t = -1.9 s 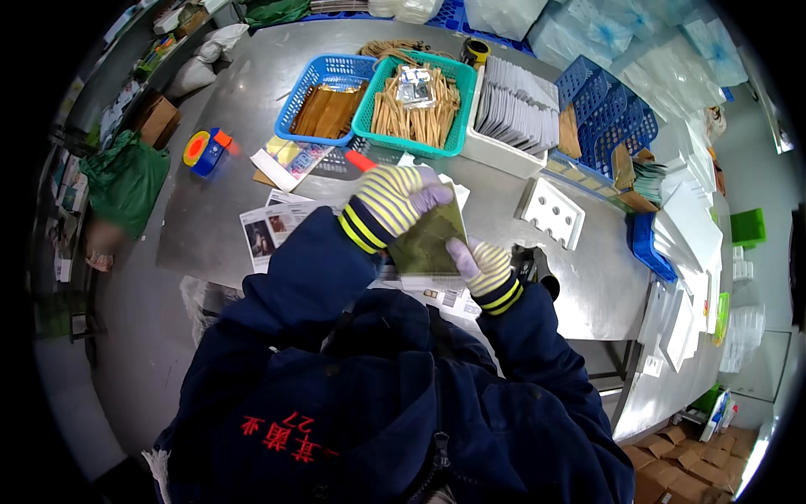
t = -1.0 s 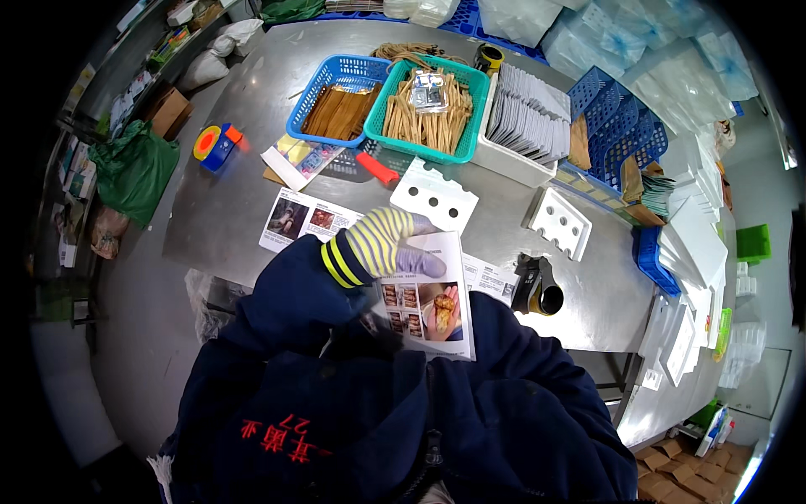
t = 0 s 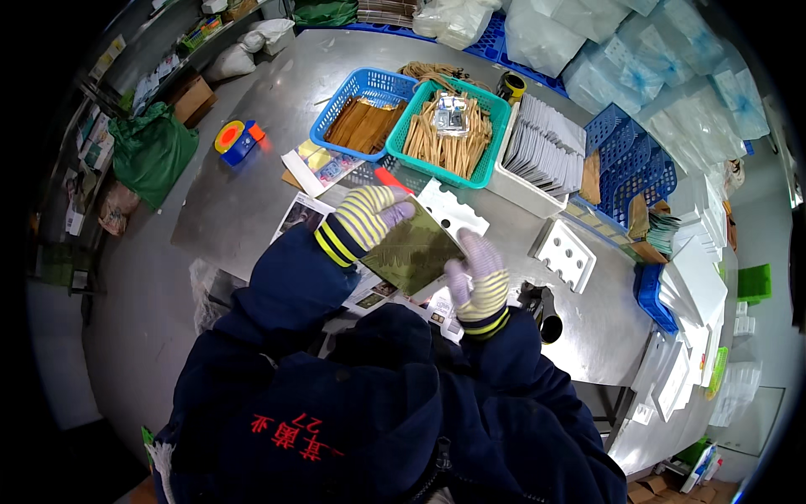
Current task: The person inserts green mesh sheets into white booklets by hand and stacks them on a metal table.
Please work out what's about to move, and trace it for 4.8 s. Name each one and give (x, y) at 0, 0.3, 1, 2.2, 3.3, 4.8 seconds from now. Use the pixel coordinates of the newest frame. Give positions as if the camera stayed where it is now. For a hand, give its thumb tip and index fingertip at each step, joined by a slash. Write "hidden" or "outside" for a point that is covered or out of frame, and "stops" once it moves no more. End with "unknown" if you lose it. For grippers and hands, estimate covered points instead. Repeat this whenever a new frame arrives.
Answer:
green and white folding brochure: (408, 248) (443, 263) (416, 278) (437, 216) hidden hidden
green and white folding brochure: (378, 287) (378, 287) (378, 287) (378, 287) (378, 287) (425, 278)
left hand: (414, 214)/(414, 203) (431, 261)/(434, 242) (436, 242)/(426, 232) (390, 192)/(401, 188) (357, 257)/(364, 258) (462, 313)/(463, 312)
right hand: (450, 269)/(463, 238) (515, 227)/(506, 232) (446, 293)/(436, 287) (474, 231)/(472, 232) (522, 123)/(532, 133) (491, 345)/(516, 331)

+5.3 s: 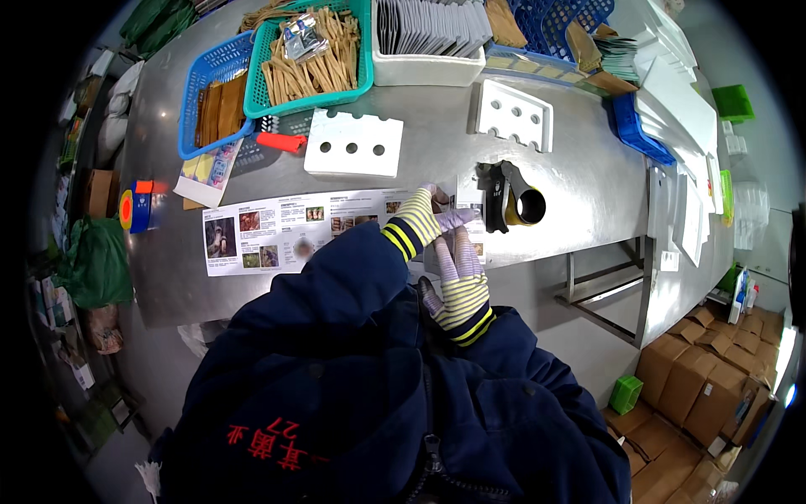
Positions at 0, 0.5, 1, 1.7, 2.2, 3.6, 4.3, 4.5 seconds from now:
green and white folding brochure: (343, 224) (390, 231) (390, 226) (372, 197) (378, 266) (378, 231) (347, 223) (346, 188)
left hand: (471, 214)/(444, 202) (397, 215)/(394, 212) (400, 186)/(380, 143) (346, 124)/(344, 127) (334, 277)/(337, 192) (339, 256)/(336, 209) (304, 219)/(301, 189) (291, 195)/(293, 173)
right hand: (429, 283)/(441, 236) (462, 256)/(479, 226) (408, 227)/(413, 213) (376, 156)/(394, 130) (343, 255)/(324, 288) (396, 137)/(371, 154) (380, 235)/(370, 221) (394, 215)/(374, 180)

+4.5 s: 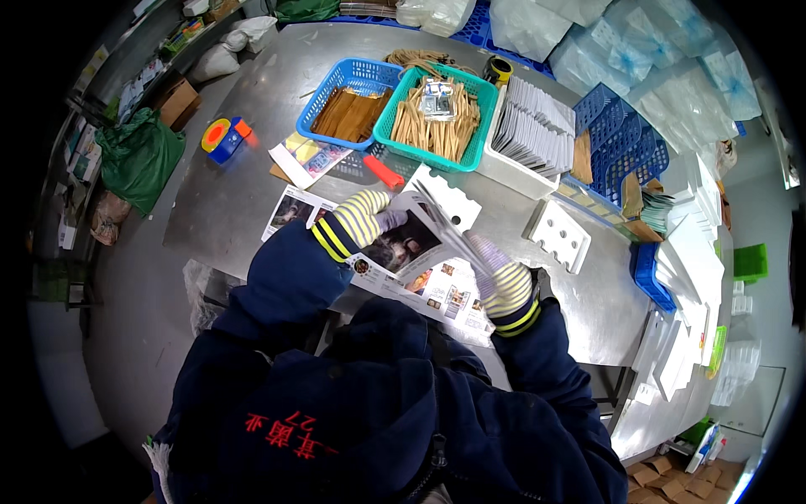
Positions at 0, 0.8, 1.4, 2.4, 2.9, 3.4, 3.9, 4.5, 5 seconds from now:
green and white folding brochure: (422, 236) (437, 219) (506, 129) hidden hidden hidden hidden hidden hidden
green and white folding brochure: (378, 275) (378, 275) (378, 275) (378, 275) (391, 271) (398, 262) (398, 262) (412, 280) (429, 289)
left hand: (404, 217)/(407, 202) (405, 178)/(411, 171) (357, 237)/(364, 234) (390, 248)/(398, 245) (456, 292)/(458, 295) (496, 292)/(478, 286) (498, 290)/(481, 289) (460, 279)/(457, 278) (451, 254)/(446, 227)
right hand: (470, 267)/(466, 237) (464, 240)/(461, 226) (521, 108)/(532, 111) (495, 232)/(495, 227) (489, 331)/(506, 317) (457, 330)/(480, 300) (459, 331)/(479, 301) (493, 321)/(516, 298) (457, 289)/(462, 287)

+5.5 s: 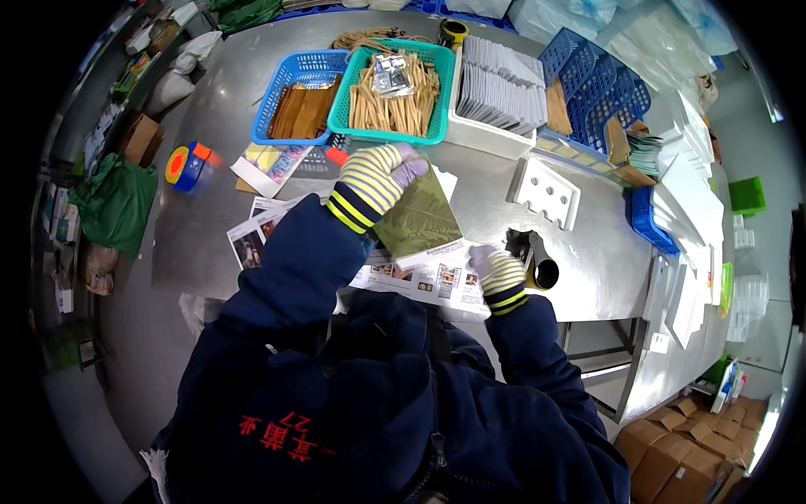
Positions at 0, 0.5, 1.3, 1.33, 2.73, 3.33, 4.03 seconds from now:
green and white folding brochure: (413, 217) (420, 281) (401, 235) (399, 233) (380, 266) (361, 245) (449, 98)
left hand: (425, 167)/(416, 165) (423, 257)/(427, 229) (379, 225)/(381, 204) (380, 213)/(387, 199) (385, 228)/(380, 202) (362, 218)/(365, 210) (343, 213)/(350, 207)
right hand: (458, 254)/(471, 253) (454, 201)/(449, 208) (485, 236)/(471, 214) (480, 237)/(467, 214) (433, 270)/(419, 258) (389, 280)/(394, 224) (471, 112)/(488, 117)

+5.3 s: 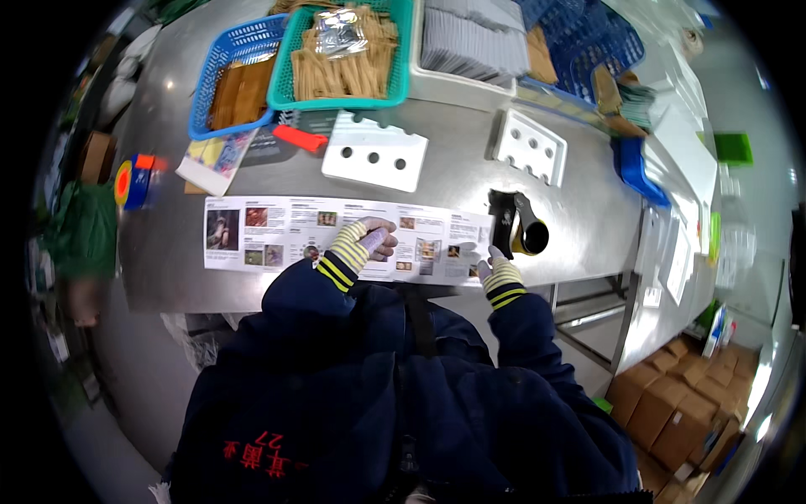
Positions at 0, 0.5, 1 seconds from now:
green and white folding brochure: (346, 237) (355, 235) (396, 238)
left hand: (382, 231)/(391, 230) (452, 253)/(440, 243) (399, 231)/(391, 224)
right hand: (481, 262)/(489, 247) (456, 289)/(478, 259) (432, 248)/(446, 235)

